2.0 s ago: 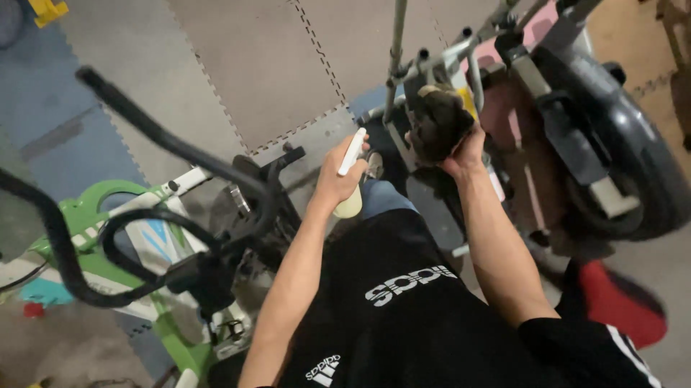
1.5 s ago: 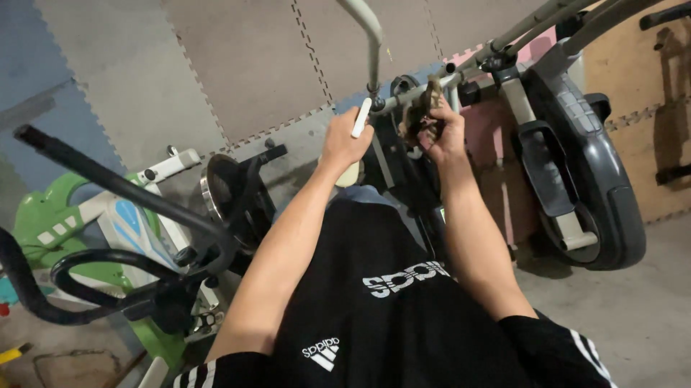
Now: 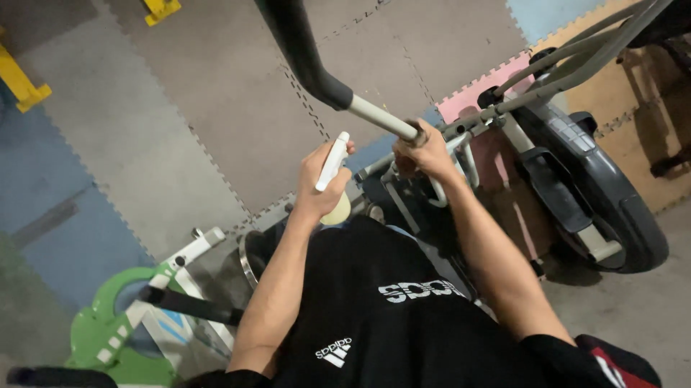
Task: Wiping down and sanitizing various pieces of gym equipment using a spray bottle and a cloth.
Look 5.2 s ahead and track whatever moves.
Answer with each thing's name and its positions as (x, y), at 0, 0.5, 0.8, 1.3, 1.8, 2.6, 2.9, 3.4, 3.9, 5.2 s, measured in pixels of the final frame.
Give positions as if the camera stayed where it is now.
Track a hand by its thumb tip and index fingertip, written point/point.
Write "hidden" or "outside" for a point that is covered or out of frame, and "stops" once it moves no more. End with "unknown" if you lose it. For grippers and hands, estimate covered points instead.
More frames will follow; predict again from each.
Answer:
pale yellow spray bottle with white trigger: (335, 183) (312, 179) (307, 177) (342, 182) (345, 190) (300, 150) (280, 151) (293, 147) (333, 171) (415, 204)
dirty beige-brown cloth: (409, 147) (361, 123) (399, 131) (416, 144) (356, 75) (305, 69) (295, 50) (349, 111) (376, 126) (421, 127)
left hand: (343, 171)/(347, 146) (321, 167)/(329, 144) (317, 165)/(326, 142) (351, 168)/(352, 141) (350, 177)/(338, 149) (303, 133)/(291, 101) (288, 140)/(282, 108) (307, 138)/(316, 113) (357, 168)/(373, 146) (430, 193)/(428, 184)
right hand: (399, 136)/(404, 125) (360, 119)/(367, 101) (400, 101)/(394, 113) (412, 114)/(405, 133) (366, 28)/(365, 76) (291, 77)/(286, 50) (281, 75)/(274, 55) (343, 129)/(346, 97) (383, 140)/(385, 117) (420, 134)/(423, 129)

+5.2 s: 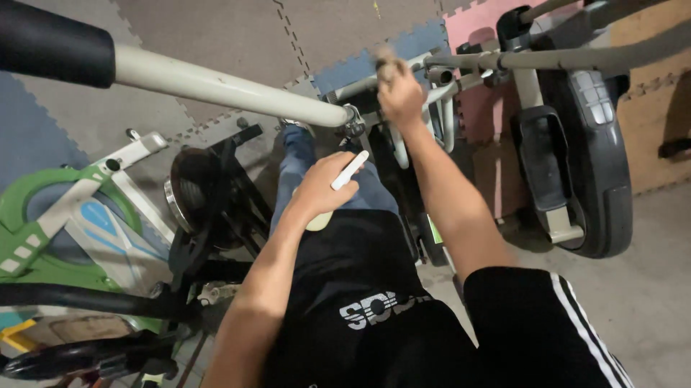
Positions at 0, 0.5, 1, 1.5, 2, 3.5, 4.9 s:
pale yellow spray bottle with white trigger: (333, 194) (335, 180) (340, 183) (364, 178) (361, 177) (347, 196) (377, 165)
dirty beige-brown cloth: (387, 65) (373, 90) (390, 109) (414, 87) (400, 132) (384, 174) (425, 95)
left hand: (354, 182)/(357, 167) (356, 172)/(355, 158) (361, 173)/(362, 159) (385, 171)/(383, 158) (379, 172)/(387, 156) (361, 192)/(369, 181) (393, 157)/(402, 138)
right hand: (382, 75)/(390, 67) (367, 98)/(374, 100) (391, 137)/(380, 118) (401, 116)/(411, 89) (390, 155)/(398, 135) (366, 178)/(372, 162) (406, 97)/(415, 83)

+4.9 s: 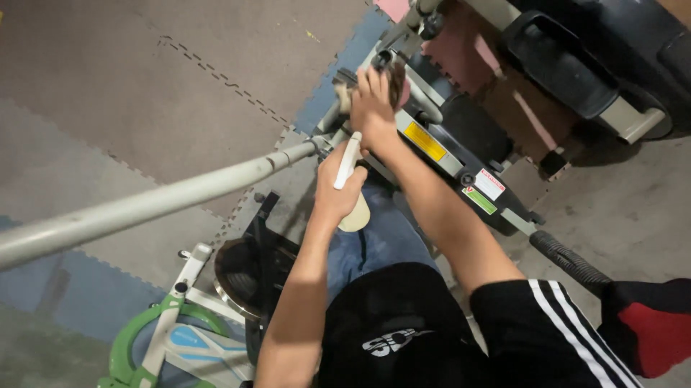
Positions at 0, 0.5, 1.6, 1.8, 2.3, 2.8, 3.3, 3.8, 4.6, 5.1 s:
pale yellow spray bottle with white trigger: (350, 185) (363, 137) (368, 119) (372, 111) (363, 122) (371, 135) (409, 134) (435, 119) (409, 104) (419, 91)
dirty beige-brown cloth: (373, 88) (427, 60) (393, 43) (391, 47) (390, 40) (404, 69) (429, 122) (433, 110) (427, 35) (437, 20)
left hand: (361, 169)/(361, 146) (372, 104)/(368, 106) (378, 93)/(371, 85) (387, 87)/(380, 71) (377, 101)/(376, 88) (391, 117)/(394, 94) (424, 123)/(430, 106) (448, 106)/(449, 92) (422, 80)/(416, 65) (435, 69)/(429, 50)
right hand: (356, 102)/(356, 84) (440, 78)/(437, 61) (374, 65)/(376, 64) (370, 66)/(371, 63) (379, 73)/(376, 57) (405, 80)/(413, 67) (425, 119)/(420, 120) (431, 104)/(422, 106) (432, 33)/(416, 23) (454, 30)/(446, 17)

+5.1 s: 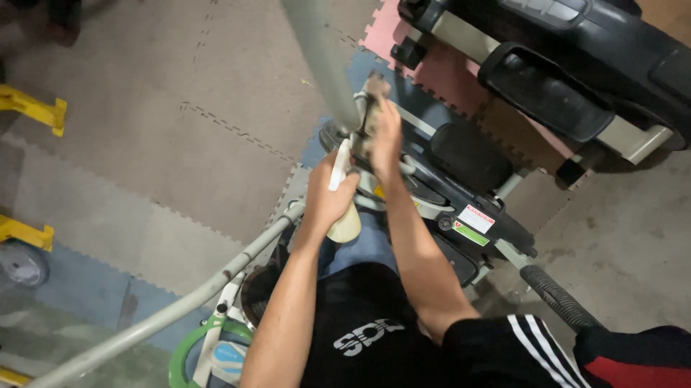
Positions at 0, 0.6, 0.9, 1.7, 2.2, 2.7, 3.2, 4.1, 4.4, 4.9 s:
pale yellow spray bottle with white trigger: (342, 194) (331, 209) (329, 208) (330, 214) (325, 217) (322, 210) (303, 213) (203, 195) (166, 154) (18, 119)
dirty beige-brown cloth: (373, 108) (381, 115) (371, 137) (390, 125) (381, 115) (381, 112) (337, 98) (328, 99) outside hidden
left hand: (353, 176)/(349, 157) (341, 189)/(336, 177) (340, 189)/(334, 177) (338, 192)/(332, 171) (336, 197)/(332, 179) (333, 187)/(327, 165) (313, 186)/(301, 155) (209, 168)/(185, 88) (168, 120)/(138, 27) outside
right hand: (388, 116)/(381, 103) (386, 107)/(382, 94) (381, 135)/(386, 107) (399, 105)/(385, 115) (383, 92)/(388, 79) (379, 94)/(367, 86) (319, 111)/(340, 77) (300, 91)/(302, 54) outside unknown

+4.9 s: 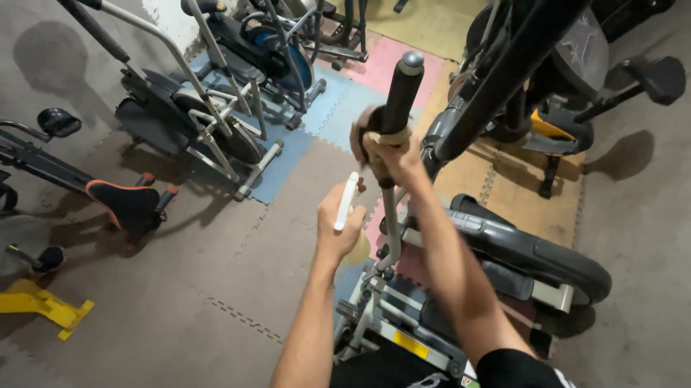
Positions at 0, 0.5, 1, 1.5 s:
pale yellow spray bottle with white trigger: (350, 221) (349, 199) (348, 197) (346, 216)
dirty beige-brown cloth: (378, 138) (386, 116) (382, 140) (381, 169)
left hand: (356, 208)/(358, 184) (356, 186)/(358, 159) (355, 184)/(358, 161) (356, 201)/(358, 180)
right hand: (368, 135)/(373, 123) (367, 121)/(374, 111) (363, 148)/(368, 136) (361, 172)/(366, 162)

